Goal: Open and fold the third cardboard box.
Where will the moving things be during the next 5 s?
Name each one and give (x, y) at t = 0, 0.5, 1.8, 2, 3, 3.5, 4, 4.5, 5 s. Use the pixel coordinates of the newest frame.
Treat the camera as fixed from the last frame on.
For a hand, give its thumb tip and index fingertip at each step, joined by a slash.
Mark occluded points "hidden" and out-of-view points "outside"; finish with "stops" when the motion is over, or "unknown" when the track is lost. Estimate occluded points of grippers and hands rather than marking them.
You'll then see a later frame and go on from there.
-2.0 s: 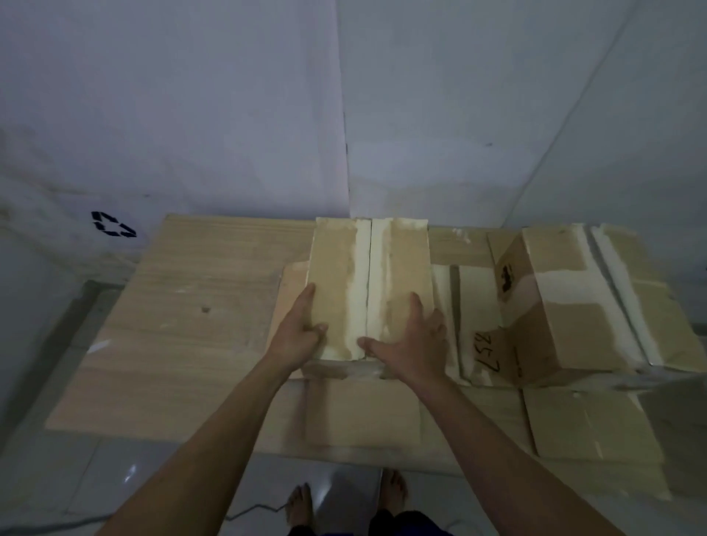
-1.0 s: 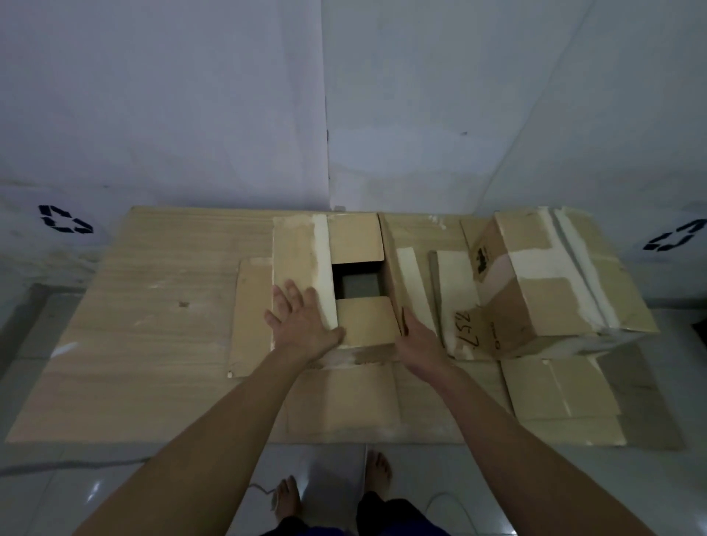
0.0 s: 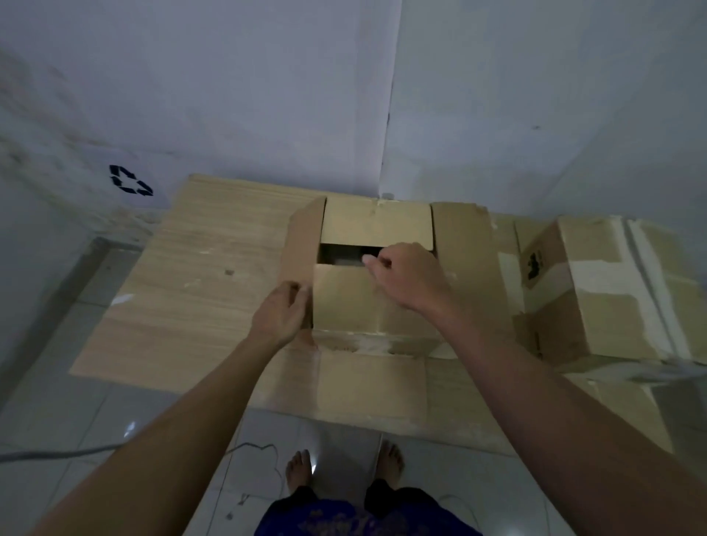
cardboard box with torn white flap edges: (376, 282) (376, 292) (378, 295) (379, 289) (349, 278) (352, 241) (359, 197) (357, 258) (370, 257)
left hand: (306, 287)/(299, 287) (314, 290)/(306, 267) (335, 263)/(311, 212) (331, 262)/(312, 214) (429, 314)/(414, 275) (385, 222)/(369, 200) (320, 166)/(327, 159) (318, 258)/(324, 248) (334, 264)/(321, 223)
right hand: (367, 255)/(381, 279) (360, 354)/(352, 328) (374, 224)/(373, 198) (385, 225)/(396, 191) (432, 312)/(440, 315) (415, 238)/(441, 211) (365, 169)/(398, 117) (347, 268)/(366, 224) (437, 251)/(449, 221)

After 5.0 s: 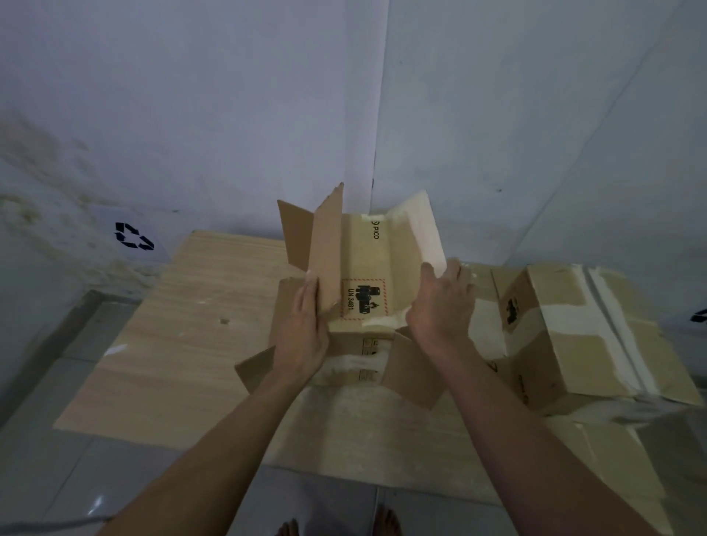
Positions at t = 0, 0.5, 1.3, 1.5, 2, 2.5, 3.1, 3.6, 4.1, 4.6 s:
cardboard box with torn white flap edges: (359, 304) (339, 294) (324, 298) (332, 298) (331, 327) (328, 343) (330, 345) (318, 337) (254, 276) (118, 297)
left hand: (326, 310)/(314, 273) (288, 297)/(238, 294) (269, 297)/(224, 292) (280, 288)/(246, 272) (277, 304)/(268, 299) (281, 350)/(268, 327) (285, 348)/(262, 326) (281, 335)/(252, 307) (199, 274)/(147, 239) (41, 300)/outside
right hand: (418, 297)/(427, 271) (348, 319)/(351, 285) (344, 321)/(332, 281) (345, 312)/(336, 276) (337, 340)/(339, 312) (337, 361)/(352, 331) (354, 358)/(397, 316) (343, 339)/(388, 303) (294, 275)/(342, 220) (170, 292)/(227, 220)

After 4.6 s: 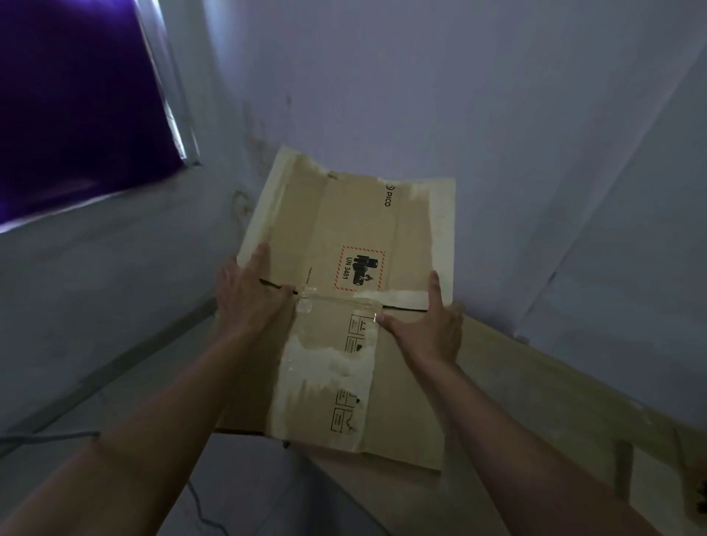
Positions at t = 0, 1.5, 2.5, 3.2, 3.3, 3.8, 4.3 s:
cardboard box with torn white flap edges: (340, 301) (164, 250) (253, 338) (266, 349) (267, 350) (258, 336) (258, 336)
left hand: (294, 282)/(262, 241) (138, 241)/(133, 221) (239, 327)/(243, 314) (252, 337)/(252, 326) (252, 337)/(253, 327) (241, 328)/(245, 322) (210, 297)/(215, 297)
right hand: (375, 312)/(437, 271) (191, 252)/(226, 240) (266, 348)/(287, 344) (276, 364)/(294, 363) (278, 365)/(296, 363) (249, 342)/(266, 339) (221, 309)/(236, 311)

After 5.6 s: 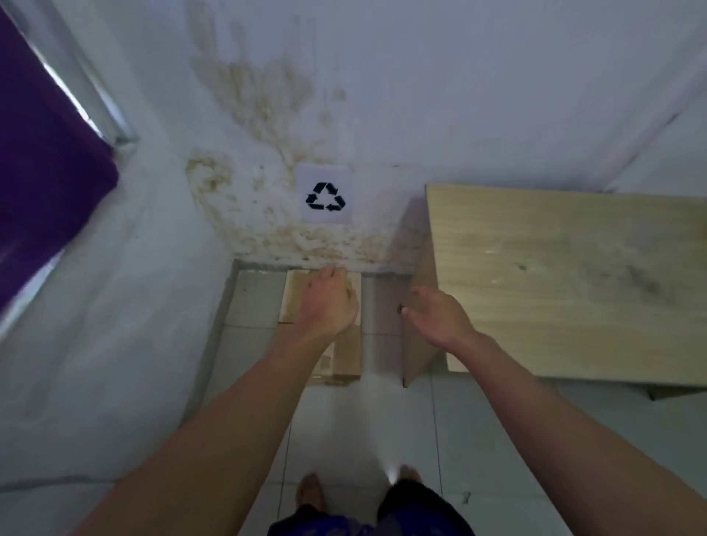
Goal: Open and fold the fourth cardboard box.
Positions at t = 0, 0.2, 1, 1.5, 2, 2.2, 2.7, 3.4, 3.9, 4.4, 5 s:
cardboard box with handwritten numbers: hidden outside outside outside outside outside outside (640, 269) (633, 276) (637, 268) (634, 268)
left hand: (345, 288)/(343, 280) (419, 281)/(411, 263) outside outside outside outside outside outside outside outside outside
right hand: (405, 310)/(413, 291) (479, 308)/(482, 286) outside outside outside outside outside outside outside outside outside

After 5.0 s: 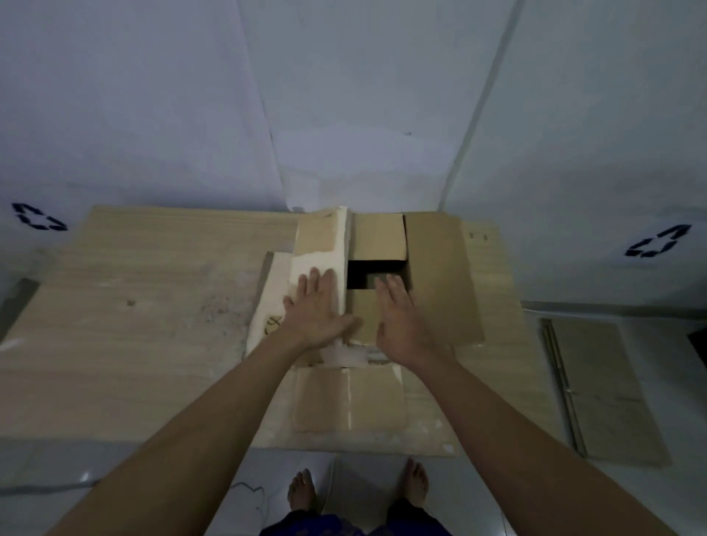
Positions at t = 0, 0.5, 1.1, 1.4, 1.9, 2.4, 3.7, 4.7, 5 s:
cardboard box with handwritten numbers: (351, 293) (354, 287) (360, 298) (358, 292) (358, 306) (359, 309) (333, 294) (305, 226) (260, 251)
left hand: (351, 316)/(328, 269) (268, 336)/(264, 299) (292, 320)/(282, 308) (294, 291)/(282, 268) (308, 265)/(297, 219) (308, 253)/(294, 219) (404, 302)/(395, 257) (251, 206)/(247, 184) (201, 260)/(205, 243)
right hand: (383, 325)/(382, 275) (346, 295)/(340, 272) (340, 375)/(316, 348) (336, 305)/(330, 277) (352, 223)/(344, 213) (355, 236)/(335, 213) (403, 314)/(433, 322) (309, 216)/(334, 182) (244, 238)/(262, 206)

